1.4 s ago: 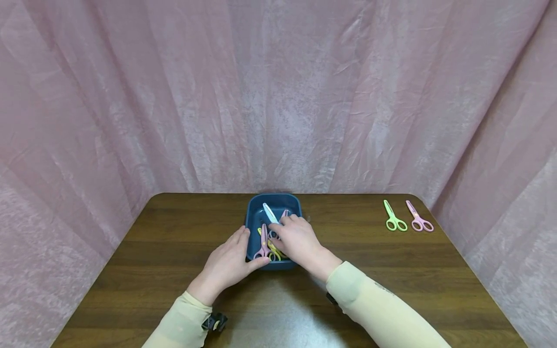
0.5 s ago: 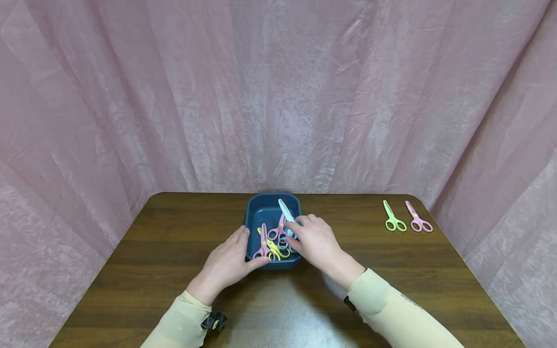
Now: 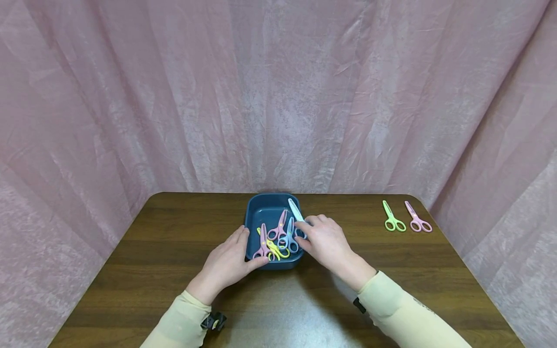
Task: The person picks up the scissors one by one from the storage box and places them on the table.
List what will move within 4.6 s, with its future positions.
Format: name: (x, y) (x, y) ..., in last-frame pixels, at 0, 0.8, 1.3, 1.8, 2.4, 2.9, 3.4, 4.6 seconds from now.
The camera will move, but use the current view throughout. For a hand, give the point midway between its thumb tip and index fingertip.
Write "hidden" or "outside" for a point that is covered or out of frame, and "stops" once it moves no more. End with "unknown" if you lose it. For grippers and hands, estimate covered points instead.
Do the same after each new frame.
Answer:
light blue scissors: (298, 216) (318, 219) (327, 223) (337, 231) (342, 240) (342, 243) stops
right hand: (293, 231) (313, 233) (323, 238) (332, 245) (337, 253) (337, 257) (337, 257) (339, 267)

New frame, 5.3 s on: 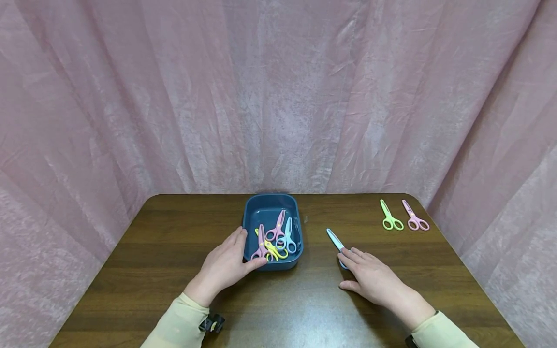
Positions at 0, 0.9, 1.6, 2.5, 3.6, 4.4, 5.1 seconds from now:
light blue scissors: (339, 245) (341, 237) (343, 229) (353, 219) (361, 213) stops
right hand: (335, 269) (335, 259) (336, 247) (342, 235) (349, 228) (352, 226) (354, 226)

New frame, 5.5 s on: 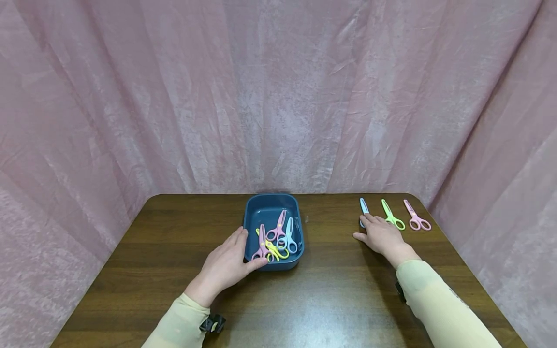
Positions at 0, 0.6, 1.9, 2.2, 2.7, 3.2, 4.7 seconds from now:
right hand: (354, 225) (353, 225) (306, 235) (296, 235) (282, 237) (276, 239) (273, 246)

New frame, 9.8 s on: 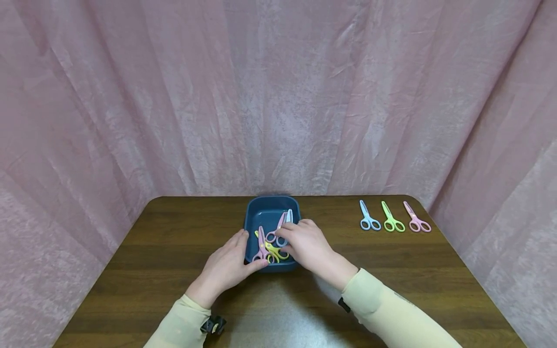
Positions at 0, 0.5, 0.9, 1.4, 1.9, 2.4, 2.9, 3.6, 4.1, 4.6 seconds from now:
light blue scissors: (289, 222) (303, 226) (319, 231) (333, 239) (342, 250) (343, 253) (341, 254) stops
right hand: (276, 243) (290, 245) (306, 249) (320, 256) (330, 268) (331, 272) (330, 272) (331, 274) (334, 281) (337, 284)

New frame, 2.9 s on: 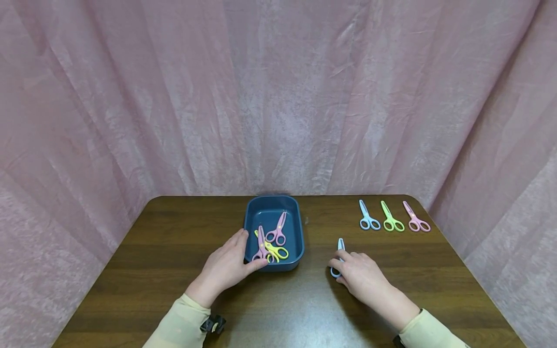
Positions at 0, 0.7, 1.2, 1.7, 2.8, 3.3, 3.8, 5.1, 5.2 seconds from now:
light blue scissors: (341, 253) (339, 254) (340, 256) (340, 257) (340, 257) (338, 254) (340, 250) (344, 235) (344, 234)
right hand: (330, 271) (330, 274) (334, 280) (337, 284) (336, 284) (333, 281) (333, 273) (333, 254) (333, 253)

